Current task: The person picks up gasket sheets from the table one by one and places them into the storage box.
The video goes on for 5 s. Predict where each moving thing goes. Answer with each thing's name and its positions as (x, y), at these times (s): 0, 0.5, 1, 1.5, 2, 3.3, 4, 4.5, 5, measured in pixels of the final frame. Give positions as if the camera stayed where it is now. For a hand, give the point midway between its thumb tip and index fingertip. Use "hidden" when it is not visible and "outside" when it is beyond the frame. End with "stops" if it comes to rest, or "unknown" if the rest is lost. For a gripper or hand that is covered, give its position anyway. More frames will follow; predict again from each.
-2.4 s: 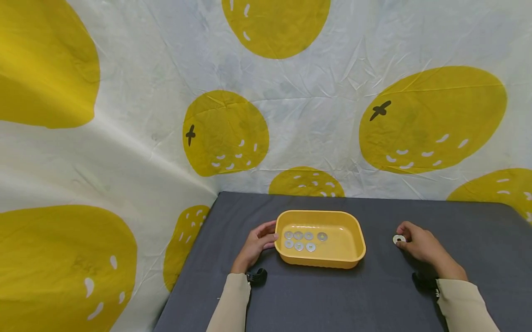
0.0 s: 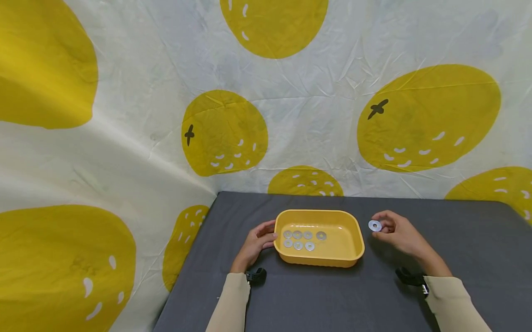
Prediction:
round silver metal gasket: (375, 226) (373, 225) (373, 223) (371, 223) (366, 225) (336, 233) (317, 236) (304, 239) (297, 243)
right hand: (379, 229) (377, 228) (377, 225) (375, 225) (371, 227) (341, 236) (321, 240) (308, 243) (301, 246)

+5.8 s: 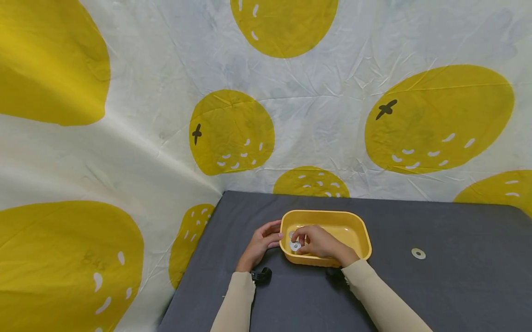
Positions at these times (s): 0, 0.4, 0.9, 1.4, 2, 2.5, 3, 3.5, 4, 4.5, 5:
round silver metal gasket: (419, 254) (419, 254) (419, 254) (419, 254) (419, 254) (419, 254) (417, 252) (419, 252) (417, 250) (409, 243) (400, 243)
right hand: (299, 249) (299, 250) (310, 237) (357, 228) (404, 233) (423, 250) (424, 254) (425, 254) (419, 252) (414, 247) (404, 247)

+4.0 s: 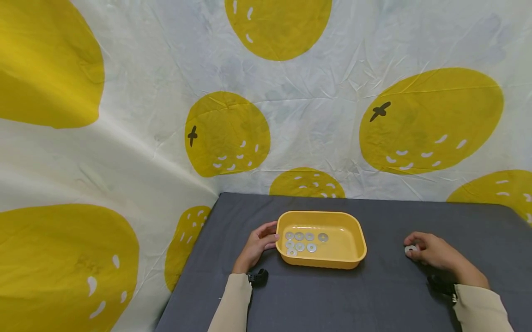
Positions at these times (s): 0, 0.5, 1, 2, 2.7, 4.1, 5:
round silver metal gasket: (411, 250) (403, 243) (394, 243) (384, 234) (381, 231) (366, 231) (348, 234)
right hand: (413, 251) (407, 247) (399, 247) (388, 239) (385, 234) (370, 233) (353, 239)

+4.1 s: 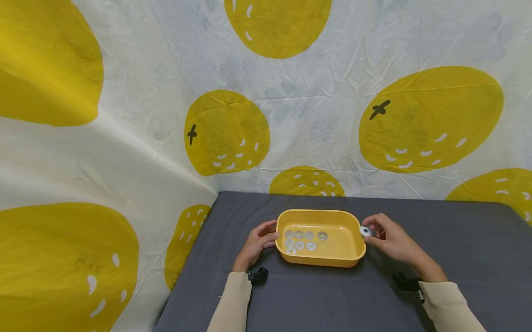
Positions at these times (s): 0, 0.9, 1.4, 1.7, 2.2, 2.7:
round silver metal gasket: (365, 231) (347, 235) (331, 237) (322, 240) (311, 242) (308, 246)
right hand: (369, 233) (352, 239) (335, 241) (327, 243) (315, 246) (312, 249)

